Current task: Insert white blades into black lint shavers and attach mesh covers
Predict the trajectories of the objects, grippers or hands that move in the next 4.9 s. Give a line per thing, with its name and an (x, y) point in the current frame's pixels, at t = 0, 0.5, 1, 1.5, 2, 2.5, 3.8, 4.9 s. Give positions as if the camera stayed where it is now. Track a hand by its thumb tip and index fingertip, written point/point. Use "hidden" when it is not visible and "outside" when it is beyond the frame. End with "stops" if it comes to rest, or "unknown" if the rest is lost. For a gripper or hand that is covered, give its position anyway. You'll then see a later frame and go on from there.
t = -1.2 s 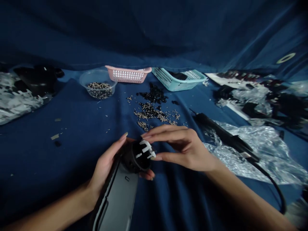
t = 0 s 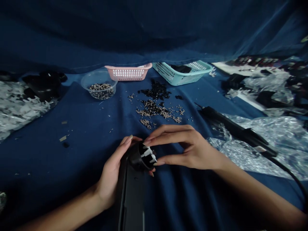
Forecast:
black lint shaver: (132, 191) (134, 190) (135, 190) (131, 186) (128, 185) (130, 188) (124, 189) (116, 175)
white rotary blade: (150, 153) (148, 153) (148, 153) (163, 137) (160, 141) (149, 151) (144, 153) (127, 140)
left hand: (133, 138)/(141, 141) (133, 140)/(140, 141) (133, 140)/(141, 141) (130, 139)/(141, 143) (133, 136)/(146, 147) (130, 137)/(140, 140) (128, 138)/(139, 143) (116, 126)/(133, 137)
right hand: (156, 166)/(144, 146) (152, 166)/(142, 144) (151, 166)/(142, 143) (166, 150)/(157, 129) (168, 154)/(156, 130) (155, 160)/(144, 143) (155, 168)/(145, 145) (128, 181)/(118, 129)

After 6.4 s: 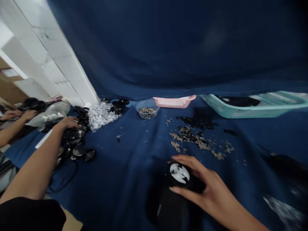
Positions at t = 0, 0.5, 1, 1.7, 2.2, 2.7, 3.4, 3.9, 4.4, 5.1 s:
black lint shaver: (173, 200) (171, 197) (163, 184) (163, 183) (160, 186) (160, 182) (157, 181) (158, 170) (160, 168) (154, 170)
white rotary blade: (180, 173) (177, 171) (170, 162) (177, 164) (179, 170) (177, 167) (189, 149) outside outside hidden
right hand: (171, 184)/(175, 160) (170, 188)/(180, 162) (163, 180)/(172, 152) (173, 176)/(168, 158) (184, 182)/(169, 164) (177, 175)/(170, 155) (190, 160)/(179, 145) outside outside (154, 156)/(156, 141)

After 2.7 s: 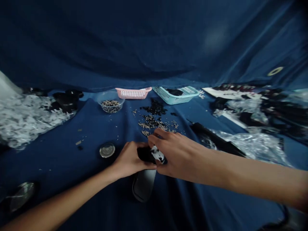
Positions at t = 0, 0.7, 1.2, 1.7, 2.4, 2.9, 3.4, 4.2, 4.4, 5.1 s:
black lint shaver: (145, 175) (143, 173) (139, 166) (137, 163) (138, 165) (140, 164) (141, 165) (140, 170) stops
white rotary blade: (157, 154) (170, 135) (222, 106) (221, 103) hidden hidden hidden hidden hidden hidden
white rotary blade: hidden hidden hidden hidden hidden hidden hidden (80, 97) (128, 122) (158, 151)
left hand: (158, 166)/(155, 155) (161, 169)/(158, 154) (160, 167)/(155, 146) (155, 165)/(151, 147) (70, 84)/(67, 82) unknown
right hand: (160, 160)/(150, 145) (173, 144)/(161, 133) (214, 102)/(214, 99) (219, 102)/(221, 101) (135, 152)/(132, 136) (138, 160)/(134, 139) (137, 161)/(132, 140) (140, 167)/(133, 139) (149, 160)/(139, 129) (159, 164)/(151, 141)

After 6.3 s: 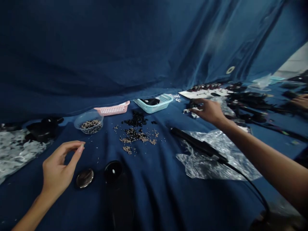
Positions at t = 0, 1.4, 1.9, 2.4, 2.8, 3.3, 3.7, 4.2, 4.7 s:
white rotary blade: hidden hidden hidden hidden (35, 122) (50, 184) (80, 184) (105, 165) (132, 136)
left hand: (81, 145)/(82, 143) (25, 135)/(22, 136) unknown
right hand: (188, 104)/(188, 103) (136, 161)/(134, 165) (136, 164)/(131, 170) (136, 165)/(131, 170) (135, 165)/(132, 170) (135, 165)/(134, 170) (135, 166)/(134, 166) (106, 176)/(96, 155) (134, 137)/(130, 126)

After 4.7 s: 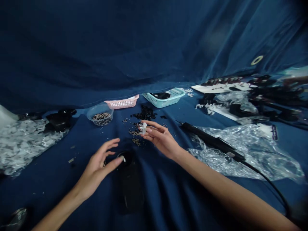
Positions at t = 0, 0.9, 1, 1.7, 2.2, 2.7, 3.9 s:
black lint shaver: (131, 182) (114, 192) (117, 192) (117, 195) (118, 197) (113, 202) (118, 203)
white rotary blade: (143, 129) (129, 157) (129, 160) (127, 166) (124, 169) (126, 183) (124, 172)
left hand: (124, 156)/(121, 141) (112, 150)/(120, 157) (114, 153)/(120, 156) unknown
right hand: (145, 129)/(141, 119) (133, 169)/(126, 150) (132, 169)/(125, 150) (130, 176)/(122, 160) (127, 177)/(121, 160) (125, 199)/(127, 173) (125, 184)/(122, 168)

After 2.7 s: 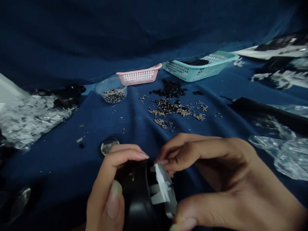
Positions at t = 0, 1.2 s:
white rotary blade: (164, 189) (152, 165)
left hand: (147, 161)/(152, 166) (126, 140)/(143, 143)
right hand: (163, 224)/(167, 170) (155, 185)/(150, 158)

